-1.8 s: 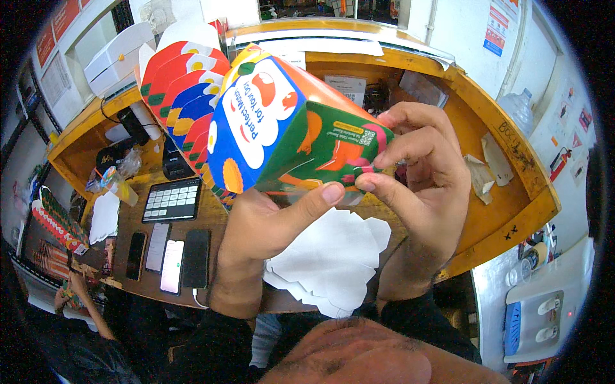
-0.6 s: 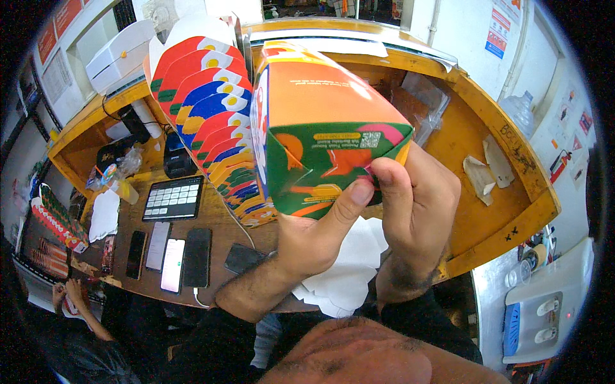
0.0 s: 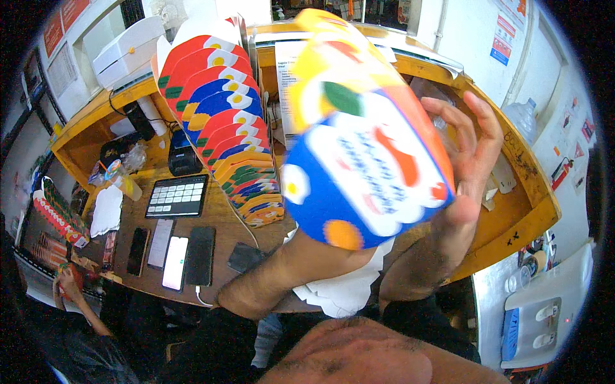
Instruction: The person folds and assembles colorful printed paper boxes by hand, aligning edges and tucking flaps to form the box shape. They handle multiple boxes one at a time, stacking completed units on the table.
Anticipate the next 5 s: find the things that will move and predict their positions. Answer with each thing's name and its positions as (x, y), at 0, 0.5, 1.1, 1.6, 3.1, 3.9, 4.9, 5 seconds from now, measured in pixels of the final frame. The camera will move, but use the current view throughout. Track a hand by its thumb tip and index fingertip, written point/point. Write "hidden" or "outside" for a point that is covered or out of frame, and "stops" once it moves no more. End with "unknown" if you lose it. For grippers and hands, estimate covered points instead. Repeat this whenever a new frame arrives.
colorful printed paper box: (360, 144) (361, 143) (346, 151) (324, 145) (318, 164) (309, 161) (298, 134) (302, 131)
left hand: (384, 224)/(398, 191) (357, 189)/(348, 124) (347, 192)/(341, 162) (334, 206)/(332, 173) (327, 207)/(332, 185) (312, 205)/(320, 190) (320, 198)/(321, 183) (331, 199)/(330, 182)
right hand: (429, 183)/(449, 102) (383, 170)/(397, 94) (353, 179)/(365, 105) (343, 206)/(356, 124) (360, 220)/(360, 192) (359, 214)/(368, 190) (351, 207)/(357, 183) (353, 202)/(359, 178)

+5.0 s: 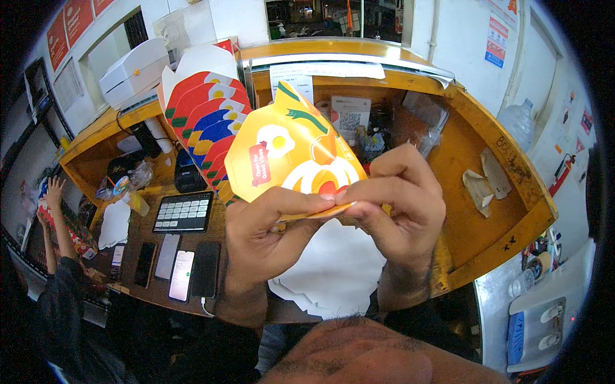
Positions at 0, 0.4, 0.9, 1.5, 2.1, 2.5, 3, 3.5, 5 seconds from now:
colorful printed paper box: (293, 154) (295, 145) (306, 140) (289, 151) (309, 170) (314, 165) (298, 168) (299, 163) (323, 194)
left hand: (322, 214)/(319, 199) (333, 205)/(323, 191) (323, 192)/(297, 146) (333, 211)/(319, 171) (282, 223)/(301, 160) (341, 219)/(336, 184) (348, 205)/(339, 173) (338, 200)/(316, 155) (324, 203)/(316, 182)
right hand: (339, 216)/(344, 195) (338, 198)/(347, 185) (353, 191)/(367, 185) (357, 192)/(374, 175) (350, 195)/(393, 152) (357, 197)/(381, 188) (363, 164)/(377, 183) (372, 160)/(381, 169) (356, 187)/(345, 164)

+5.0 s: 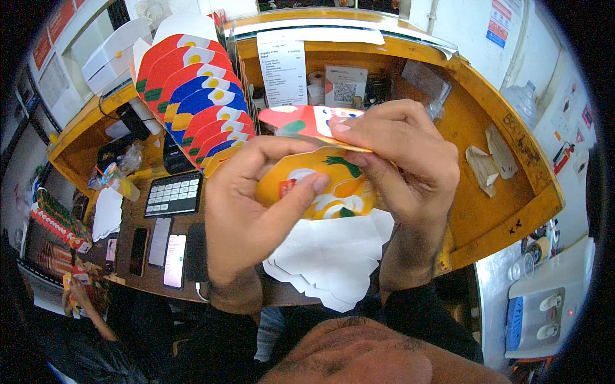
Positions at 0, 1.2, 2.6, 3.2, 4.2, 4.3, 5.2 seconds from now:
colorful printed paper box: (317, 168) (304, 184) (296, 162) (297, 159) (346, 203) (327, 214) (291, 172)
left hand: (318, 179)/(308, 155) (313, 188)/(309, 150) (320, 189)/(295, 128) (323, 210)/(315, 182) (190, 136)/(148, 93) (214, 120)/(196, 79) (294, 211)/(182, 97)
right hand: (355, 160)/(341, 134) (335, 177)/(349, 164) (343, 170)/(315, 130) (331, 228)/(300, 178) (398, 148)/(393, 69) (383, 145)/(384, 62) (335, 212)/(333, 186)

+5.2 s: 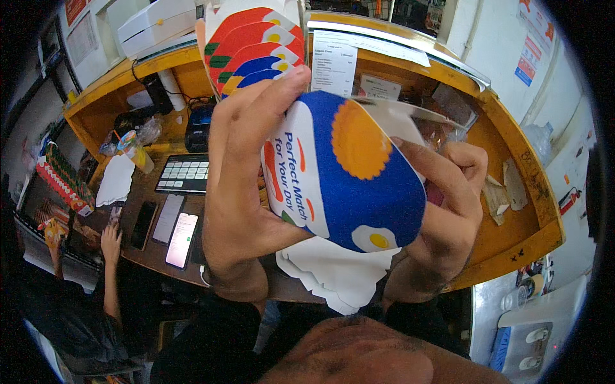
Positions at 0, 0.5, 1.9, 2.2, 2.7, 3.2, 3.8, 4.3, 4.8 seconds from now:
colorful printed paper box: (346, 168) outside outside (273, 2) (275, 12) (246, 11) stops
colorful printed paper box: (338, 267) (338, 267) (338, 267) (338, 267) (338, 267) (338, 267) (338, 267) (338, 267) (338, 240)
left hand: (339, 206)/(276, 66) (284, 108)/(178, 72) (301, 111)/(232, 58) (300, 114)/(242, 62) (305, 117)/(241, 61) (289, 112)/(215, 62) (131, 140)/(141, 72) (67, 224)/(77, 144) (65, 225)/(77, 134)
right hand: (381, 213)/(388, 188) outside (281, 1)/(289, 13) outside (187, 35)/(256, 30) outside unknown

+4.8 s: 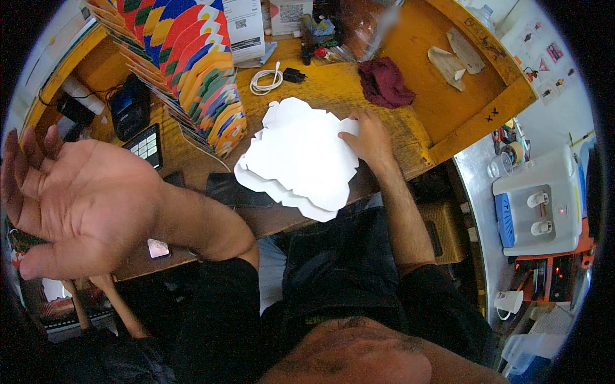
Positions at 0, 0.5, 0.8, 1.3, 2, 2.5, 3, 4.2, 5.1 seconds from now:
colorful printed paper box: (302, 154) (312, 124) (318, 44) (310, 20) (295, 1) (265, 3) (248, 4) outside (222, 8)
right hand: (345, 135)/(354, 118) (366, 91)/(371, 91) (386, 16)/outside (315, 46)/outside (320, 57)/(309, 4) (331, 55)/(325, 18) (340, 51)/(331, 27) (321, 36)/(331, 30) (361, 41)/(360, 23)

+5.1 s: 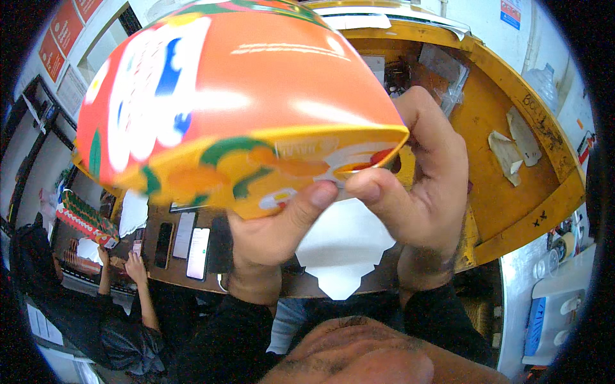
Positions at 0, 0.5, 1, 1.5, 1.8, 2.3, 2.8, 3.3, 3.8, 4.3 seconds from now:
colorful printed paper box: (255, 110) (270, 123) (256, 116) (332, 156) (324, 158) (300, 167) (300, 187) (295, 201) (297, 187) (297, 180)
left hand: (327, 203)/(301, 144) (364, 208)/(362, 164) (345, 232)/(316, 156) (328, 197)/(341, 163) (322, 176)/(309, 124) (298, 177)/(291, 160) (316, 182)/(273, 122) (316, 210)/(275, 128) (314, 189)/(278, 114) (298, 174)/(269, 98)
right hand: (346, 184)/(376, 140) (426, 153)/(394, 154) (467, 175)/(410, 97) (347, 178)/(327, 113) (340, 173)/(325, 103) (331, 174)/(310, 142) (342, 160)/(322, 139) (335, 174)/(326, 169) (336, 195)/(330, 169) (338, 171)/(327, 148)

